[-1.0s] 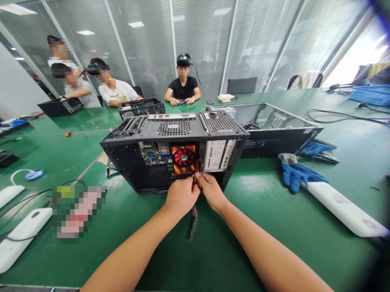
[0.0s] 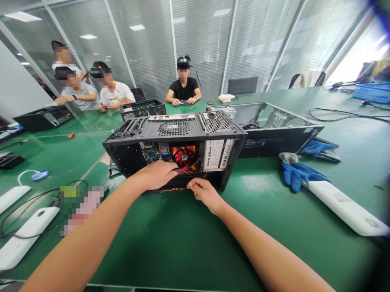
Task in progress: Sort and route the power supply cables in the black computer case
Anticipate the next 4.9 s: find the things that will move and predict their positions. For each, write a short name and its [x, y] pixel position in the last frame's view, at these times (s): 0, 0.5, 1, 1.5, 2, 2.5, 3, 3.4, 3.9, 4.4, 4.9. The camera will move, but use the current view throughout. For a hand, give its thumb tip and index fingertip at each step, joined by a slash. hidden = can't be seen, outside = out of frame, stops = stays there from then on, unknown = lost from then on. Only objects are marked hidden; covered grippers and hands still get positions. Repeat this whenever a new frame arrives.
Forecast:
multicolored power cable bundle: [180, 172] [177, 173] [172, 175] stops
yellow and black twisted cable: [183, 189] [184, 190] [187, 188] [189, 188] [190, 188] [193, 185] [201, 187] stops
left hand: [176, 173]/[176, 177] [171, 173]/[175, 171] [173, 183]/[170, 185] [171, 190]/[171, 191] [168, 190]/[167, 193] [176, 192]/[175, 195] [188, 200]/[185, 196] [187, 197]/[188, 200] [186, 196]/[188, 204] [185, 201]/[186, 204] [185, 201]/[183, 199]
right hand: [188, 184]/[189, 189] [186, 193]/[187, 198] [185, 195]/[186, 200] [186, 198]/[187, 203] [186, 199]/[187, 204] [183, 202]/[183, 204] [188, 188]/[190, 194] [191, 187]/[190, 192] [187, 191]/[190, 196] [188, 190]/[193, 199] [187, 189]/[192, 199]

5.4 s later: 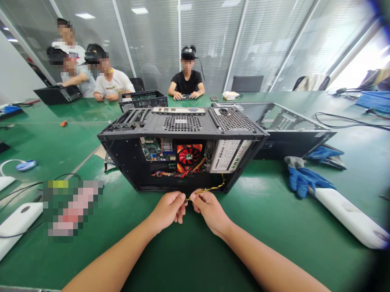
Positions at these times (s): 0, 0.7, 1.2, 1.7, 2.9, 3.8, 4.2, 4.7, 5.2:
left hand: [187, 194]/[185, 206] [187, 202]/[187, 199] [187, 201]/[186, 199] [186, 200]/[186, 203] [188, 201]/[187, 199] [188, 201]/[188, 202] [188, 199]/[186, 204] [188, 204]/[189, 205] [187, 199]/[186, 202]

